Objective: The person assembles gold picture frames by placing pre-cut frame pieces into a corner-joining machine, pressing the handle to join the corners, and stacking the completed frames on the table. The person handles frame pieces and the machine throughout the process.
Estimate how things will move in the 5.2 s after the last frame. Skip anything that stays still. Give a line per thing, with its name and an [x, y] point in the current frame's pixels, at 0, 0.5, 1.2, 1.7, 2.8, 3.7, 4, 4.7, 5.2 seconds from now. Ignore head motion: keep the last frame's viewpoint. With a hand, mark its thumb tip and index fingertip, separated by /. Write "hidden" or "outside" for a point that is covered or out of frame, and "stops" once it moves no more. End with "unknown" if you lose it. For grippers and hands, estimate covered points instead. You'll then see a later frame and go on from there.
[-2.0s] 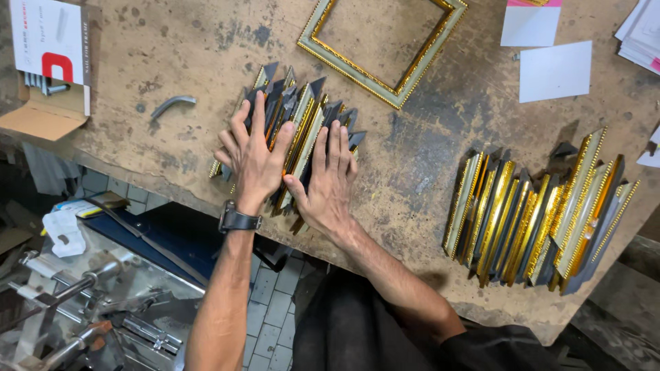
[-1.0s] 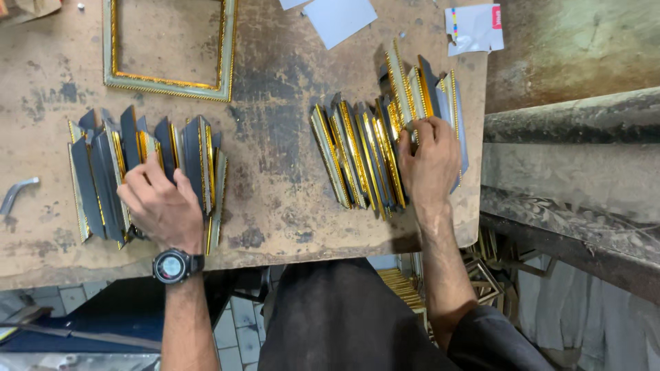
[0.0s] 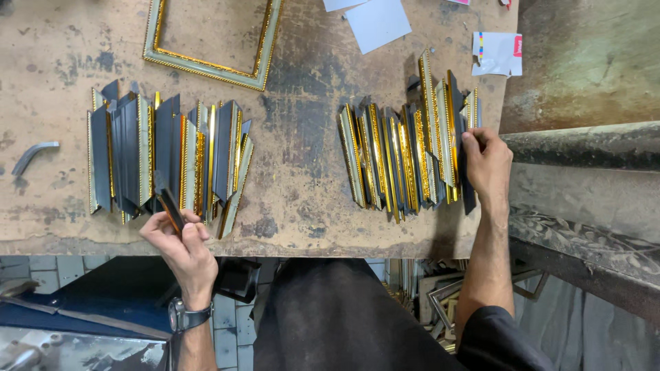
short gold frame strip: [171, 210] [179, 246] outside outside outside outside outside outside outside
long gold frame strip: [466, 170] [258, 237] outside outside outside [48, 351] [38, 346] outside outside
left hand: [184, 225]/[169, 218] [186, 271]/[196, 258] outside outside outside outside outside outside outside
right hand: [470, 131]/[474, 132] [267, 202]/[264, 190] outside outside outside [66, 340]/[42, 343] [63, 337]/[41, 337] outside outside

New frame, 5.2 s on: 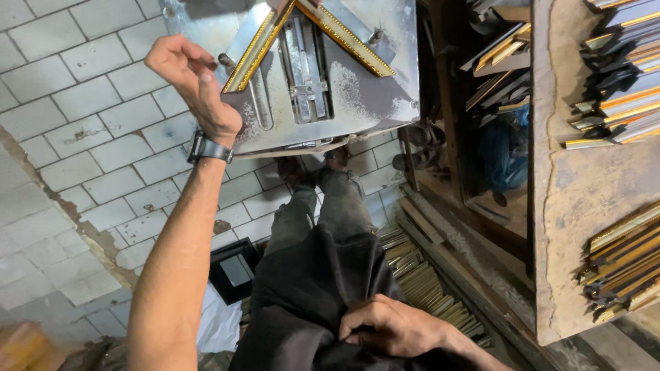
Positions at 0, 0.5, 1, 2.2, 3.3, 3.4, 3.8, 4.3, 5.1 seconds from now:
short gold frame strip: [255, 52] [255, 52] [256, 54] [265, 36] [551, 183] [637, 168] outside stops
long gold frame strip: [345, 39] [345, 39] [345, 39] [326, 31] [601, 196] [623, 210] [646, 204] stops
long gold frame strip: hidden hidden hidden hidden hidden hidden hidden outside [347, 13]
left hand: [213, 77]/[189, 46] [217, 74]/[192, 45] [256, 70]/[236, 49] [263, 70]/[257, 59] [599, 185]/[618, 187] outside outside outside [238, 18]/outside
right hand: [351, 346]/[345, 338] [358, 342]/[352, 328] [373, 130]/[375, 108] [331, 61]/[338, 56] [594, 227]/[633, 199] outside outside outside [367, 44]/[365, 8]

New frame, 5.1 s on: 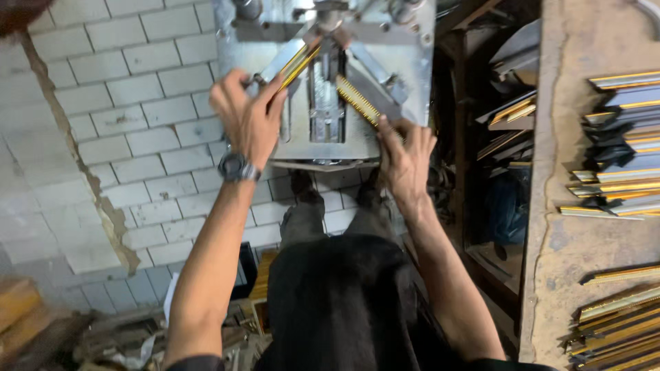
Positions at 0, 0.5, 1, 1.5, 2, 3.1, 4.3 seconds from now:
short gold frame strip: outside outside outside outside outside [407, 206] [341, 162]
long gold frame strip: [627, 289] [627, 289] [627, 289] [627, 289] [627, 289] [433, 126] [354, 83]
short gold frame strip: [294, 70] [295, 90] [298, 82] [301, 94] hidden [306, 92] [296, 72]
long gold frame strip: [366, 109] [349, 92] [352, 86] [348, 99] [352, 164] [288, 171] [286, 155]
left hand: [287, 104]/[284, 86] [289, 110]/[289, 91] [293, 100]/[291, 86] [297, 98]/[294, 85] [337, 167]/[337, 151] [289, 117]/[294, 95] [295, 73]/[289, 67]
right hand: [379, 131]/[379, 109] [355, 106]/[355, 89] [354, 103]/[364, 104] [348, 98]/[358, 89] [366, 182]/[365, 157] [464, 160]/[471, 139] [351, 77]/[361, 78]

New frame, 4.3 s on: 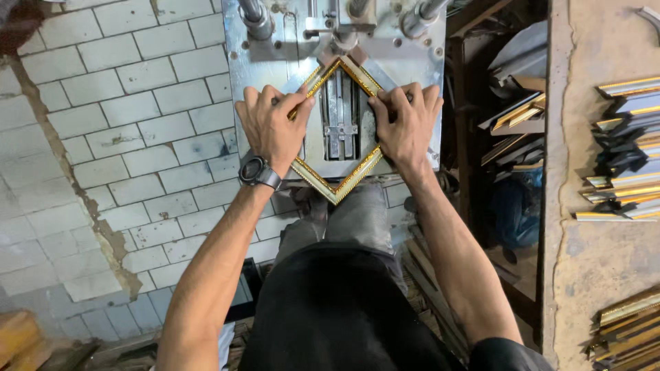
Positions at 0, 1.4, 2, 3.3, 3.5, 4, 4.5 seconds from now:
short gold frame strip: [360, 173] [318, 101] [324, 50] [554, 180] outside hidden hidden
long gold frame strip: [371, 89] [315, 187] [315, 146] [491, 194] outside outside outside
short gold frame strip: [315, 85] [374, 178] [367, 147] [417, 240] outside outside outside
long gold frame strip: [306, 173] [388, 93] [379, 59] [498, 238] outside outside outside
left hand: [314, 86]/[307, 80] [305, 135]/[295, 115] [316, 79]/[310, 68] [371, 195]/[368, 170] [548, 206]/[550, 190] outside [653, 194]/[642, 174]
right hand: [374, 88]/[385, 89] [395, 125]/[411, 123] [379, 76]/[388, 69] [448, 264]/[469, 249] outside outside outside

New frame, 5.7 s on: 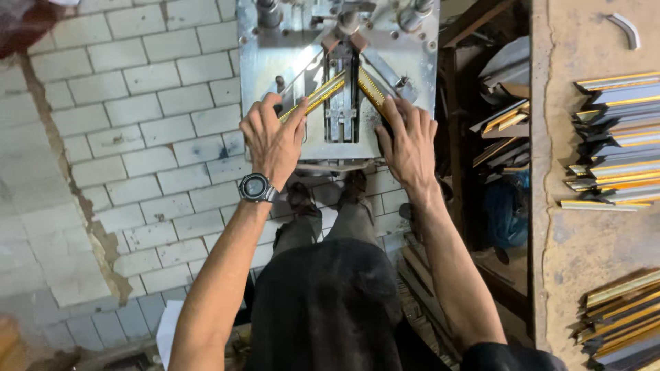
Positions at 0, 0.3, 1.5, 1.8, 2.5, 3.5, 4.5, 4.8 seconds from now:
short gold frame strip: [315, 98] [323, 64] [318, 62] [318, 59] [309, 118] stops
long gold frame strip: [379, 101] [374, 72] [369, 70] [369, 73] [372, 99] [369, 125] stops
short gold frame strip: hidden hidden hidden hidden hidden [641, 121] [296, 80] [306, 75]
long gold frame strip: hidden hidden hidden hidden hidden outside [350, 104] [379, 96]
left hand: [306, 108]/[307, 86] [316, 81]/[313, 63] [315, 85]/[314, 71] [315, 84]/[313, 69] [282, 115]/[270, 103] [630, 141]/[616, 132] [274, 116]/[271, 96] [303, 102]/[297, 88]
right hand: [383, 125]/[391, 95] [390, 103]/[389, 83] [378, 92]/[377, 73] [381, 91]/[377, 71] [441, 153]/[463, 132] outside [368, 130]/[361, 102] [387, 125]/[390, 112]

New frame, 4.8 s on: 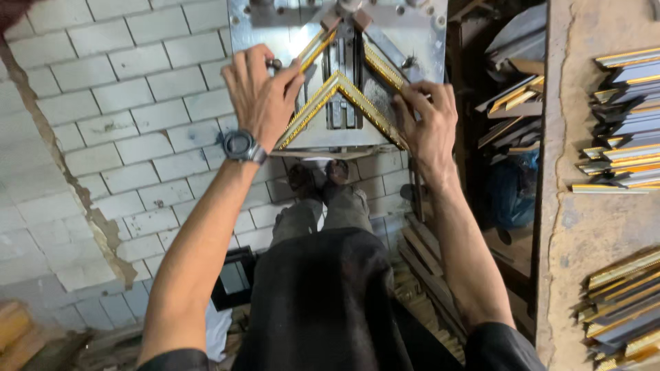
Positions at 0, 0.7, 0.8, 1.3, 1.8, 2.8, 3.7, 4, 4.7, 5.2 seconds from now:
short gold frame strip: [308, 110] [308, 110] [308, 110] [308, 110] [308, 110] [375, 148] [373, 147] [372, 154] [339, 203] [319, 56]
long gold frame strip: [373, 113] [373, 113] [373, 113] [373, 113] [373, 113] [384, 65] [385, 57] [381, 68] [401, 162] [312, 146]
short gold frame strip: [311, 52] [325, 46] [328, 39] [324, 43] [326, 26] [330, 61] [331, 54] [329, 65] [366, 111] [365, 144]
long gold frame strip: [389, 74] [374, 50] [376, 45] [377, 49] [377, 34] [323, 153] [320, 148] [319, 159] [298, 143] [380, 62]
left hand: [308, 81]/[301, 66] [320, 66]/[320, 47] [319, 64]/[319, 46] [321, 54]/[319, 40] [318, 42]/[315, 29] [324, 75]/[321, 60] [329, 70]/[323, 58] [320, 76]/[314, 68] [294, 48]/[271, 19] [309, 92]/[304, 79]
right hand: [396, 105]/[400, 91] [384, 68]/[385, 47] [385, 65]/[386, 45] [383, 57]/[393, 51] [379, 46]/[385, 32] [386, 76]/[389, 59] [379, 74]/[397, 79] [377, 79]/[396, 81] [324, 120]/[319, 101] [388, 88]/[401, 89]

